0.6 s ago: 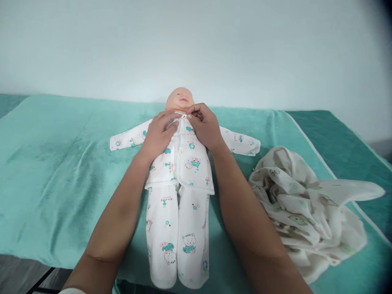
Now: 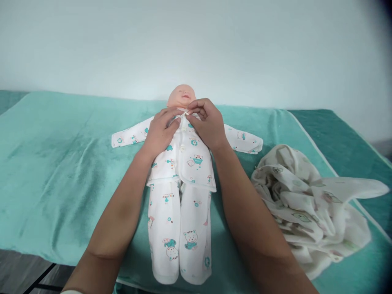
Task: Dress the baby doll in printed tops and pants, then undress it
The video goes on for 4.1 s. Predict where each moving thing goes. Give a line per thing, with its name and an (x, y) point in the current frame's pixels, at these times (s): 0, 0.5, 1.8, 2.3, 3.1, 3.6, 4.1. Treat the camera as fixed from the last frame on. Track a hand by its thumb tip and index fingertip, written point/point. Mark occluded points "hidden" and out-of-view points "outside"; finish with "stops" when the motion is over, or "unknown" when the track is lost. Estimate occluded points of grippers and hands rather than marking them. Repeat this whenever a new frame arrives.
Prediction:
white baby top with teal print: (183, 153) (183, 154) (183, 154) (183, 154) (181, 150) (181, 150) (220, 147)
left hand: (180, 119)/(185, 116) (181, 125)/(185, 127) (186, 131)/(183, 131) (186, 144)/(188, 140) (185, 155)/(182, 154) (187, 154)/(177, 153) (135, 133)/(131, 138)
right hand: (187, 117)/(189, 109) (200, 108)/(198, 106) (186, 117)/(183, 122) (196, 118)/(191, 125) (187, 151)/(187, 156) (191, 151)/(190, 156) (267, 133)/(253, 134)

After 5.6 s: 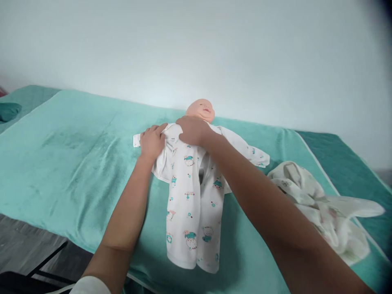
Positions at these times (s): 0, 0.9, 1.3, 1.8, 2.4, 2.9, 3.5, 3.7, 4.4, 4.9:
baby doll: (195, 159) (205, 160) (199, 164) (199, 160) (196, 160) (187, 156) (180, 155) (182, 158) (192, 163) (192, 163)
white baby top with teal print: (167, 154) (171, 155) (167, 161) (167, 162) (236, 160) (231, 160) (227, 161) (229, 166) stops
white baby pants with teal print: (195, 200) (195, 200) (195, 200) (195, 200) (195, 200) (195, 200) (195, 200) (195, 200) (198, 206) (193, 213)
left hand: (161, 135)/(167, 125) (154, 135)/(158, 128) (158, 138)/(161, 124) (155, 140)/(162, 123) (226, 144)/(223, 144) (221, 134)/(223, 133) (210, 125)/(215, 123) (217, 134)/(221, 132) (200, 141)/(187, 146) (177, 166)/(167, 168)
right hand: (182, 134)/(178, 130) (183, 128)/(183, 126) (169, 134)/(167, 128) (225, 144)/(222, 133) (235, 142)/(233, 136) (246, 144)/(240, 140) (252, 147)/(250, 137) (268, 141)/(271, 130) (203, 148)/(209, 146) (211, 173)/(218, 176)

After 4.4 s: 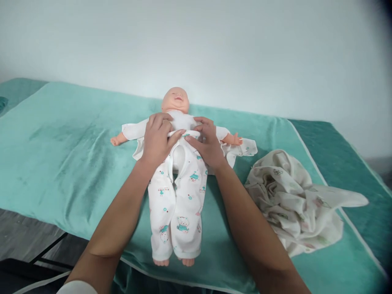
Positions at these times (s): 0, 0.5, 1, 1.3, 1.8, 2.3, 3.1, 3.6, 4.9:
baby doll: (178, 147) (178, 147) (178, 147) (178, 147) (178, 147) (178, 147) (178, 147) (178, 147) (119, 127)
white baby pants with teal print: (178, 193) (176, 200) (178, 205) (176, 214) (177, 216) (185, 263) (161, 269) (134, 194) (107, 193)
left hand: (182, 130)/(171, 135) (161, 155)/(152, 158) (156, 177)/(151, 176) (161, 208)/(147, 204) (170, 263)/(166, 216) (166, 288)/(166, 262) outside/(130, 282) (113, 157)/(117, 146) (114, 113)/(123, 114)
right hand: (186, 137)/(193, 135) (194, 161)/(203, 164) (203, 185)/(205, 183) (190, 210)/(202, 210) (178, 264)/(193, 225) outside/(197, 274) (182, 247)/(215, 215) (150, 118)/(172, 146) unknown

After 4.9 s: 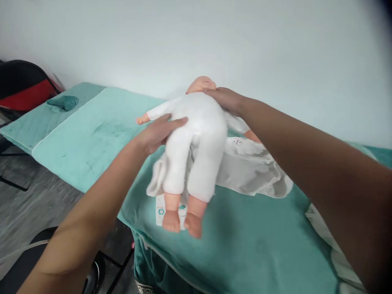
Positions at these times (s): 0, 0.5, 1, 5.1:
baby doll: (196, 131) (148, 121) (146, 123) (146, 123)
white baby pants with teal print: (164, 196) (164, 196) (177, 188) hidden
left hand: (191, 118)/(186, 118) (136, 117)/(136, 119) (174, 174)/(181, 154) unknown

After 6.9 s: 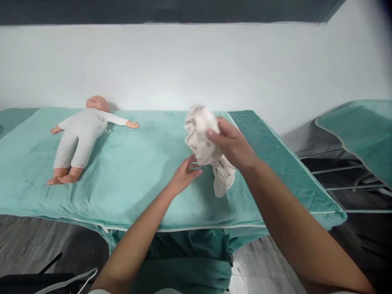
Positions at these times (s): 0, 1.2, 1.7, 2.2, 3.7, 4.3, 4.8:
cream printed baby top: (203, 137) (152, 140) (135, 171) (130, 175) (164, 156) (170, 152) (168, 158)
cream printed baby pants: (220, 170) (180, 166) (200, 163) (239, 154) hidden (244, 168) (244, 168)
right hand: (205, 132)/(201, 128) (168, 135)/(164, 122) (178, 169)/(181, 156) (235, 158)/(243, 155) (216, 136)/(209, 128) (233, 135)/(228, 125) (194, 142)/(192, 135)

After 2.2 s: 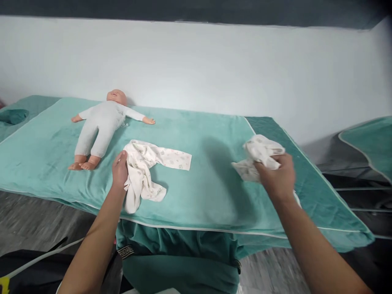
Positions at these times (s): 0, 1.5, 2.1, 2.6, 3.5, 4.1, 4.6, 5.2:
cream printed baby top: (147, 167) (192, 150) (196, 147) (185, 155) (178, 143) (179, 144) (181, 145) (183, 147)
cream printed baby pants: (260, 158) hidden (264, 174) stops
left hand: (126, 151)/(128, 151) (138, 138)/(146, 125) (132, 137)/(132, 132) (156, 140)/(158, 132) (159, 134)/(165, 126) (160, 154)/(156, 161) (154, 153)/(153, 160) (153, 152)/(151, 161)
right hand: (255, 162)/(264, 161) (244, 137)/(237, 128) (260, 137)/(257, 127) (213, 142)/(210, 135) (186, 133)/(190, 126) (176, 159)/(178, 147) (200, 169)/(196, 171) (234, 139)/(236, 139)

